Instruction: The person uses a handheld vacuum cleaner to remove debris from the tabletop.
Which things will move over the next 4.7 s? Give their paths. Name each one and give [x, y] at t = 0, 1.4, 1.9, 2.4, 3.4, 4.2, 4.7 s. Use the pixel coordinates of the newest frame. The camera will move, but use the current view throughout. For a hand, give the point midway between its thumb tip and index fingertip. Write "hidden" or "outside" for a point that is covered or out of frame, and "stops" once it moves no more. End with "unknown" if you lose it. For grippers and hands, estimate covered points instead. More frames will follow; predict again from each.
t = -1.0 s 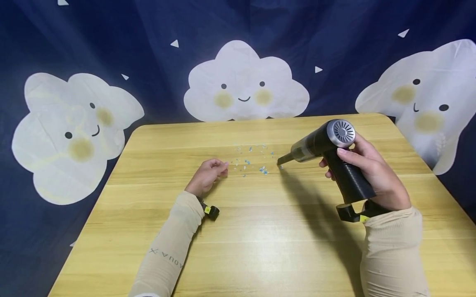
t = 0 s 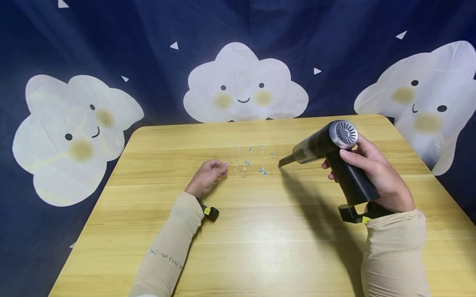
right hand: [337, 143] [336, 145] [334, 144] [330, 142] [327, 142] stops

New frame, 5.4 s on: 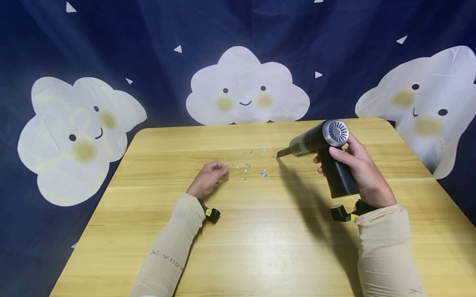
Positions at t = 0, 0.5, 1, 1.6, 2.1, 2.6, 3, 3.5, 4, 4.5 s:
black handheld vacuum cleaner: [324, 144] [323, 145] [322, 145] [319, 147] [320, 147] [327, 146] [332, 145] [336, 145] stops
right hand: [326, 140] [326, 141] [325, 141] [322, 141] [322, 141] [329, 140] [335, 140] [340, 139] stops

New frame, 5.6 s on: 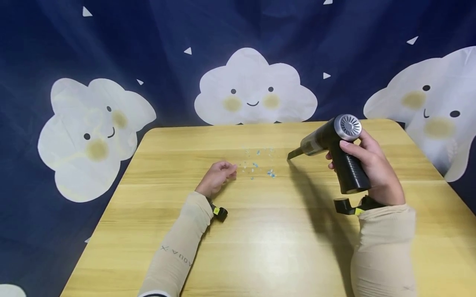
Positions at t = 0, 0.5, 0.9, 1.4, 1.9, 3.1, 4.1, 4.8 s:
black handheld vacuum cleaner: [335, 141] [327, 141] [324, 141] [322, 142] [320, 142] [321, 140] [308, 143] [319, 149]
left hand: [234, 169] [226, 164] [236, 171] [235, 175] [236, 185] stops
right hand: [337, 134] [331, 134] [328, 135] [325, 136] [323, 136] [320, 137] [300, 153] [311, 161]

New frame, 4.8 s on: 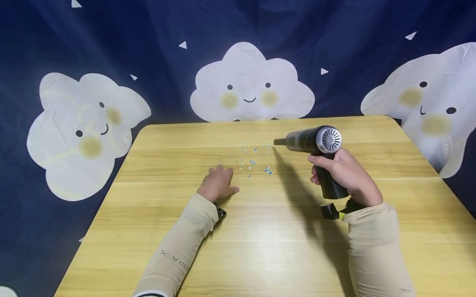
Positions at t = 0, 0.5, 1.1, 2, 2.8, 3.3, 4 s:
black handheld vacuum cleaner: [316, 147] [314, 149] [312, 149] [311, 148] [309, 148] stops

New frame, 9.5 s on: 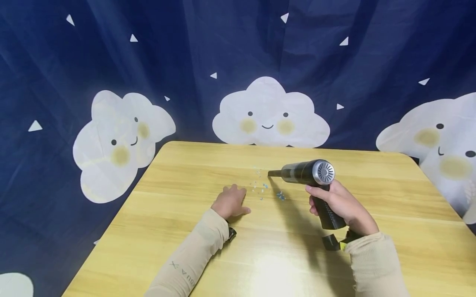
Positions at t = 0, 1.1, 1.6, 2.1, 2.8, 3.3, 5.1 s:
black handheld vacuum cleaner: [311, 178] [306, 178] [305, 178] [303, 179] [304, 177] [299, 178] [295, 179]
right hand: [304, 187] [299, 187] [298, 187] [297, 189] [296, 186] [292, 185] [288, 186]

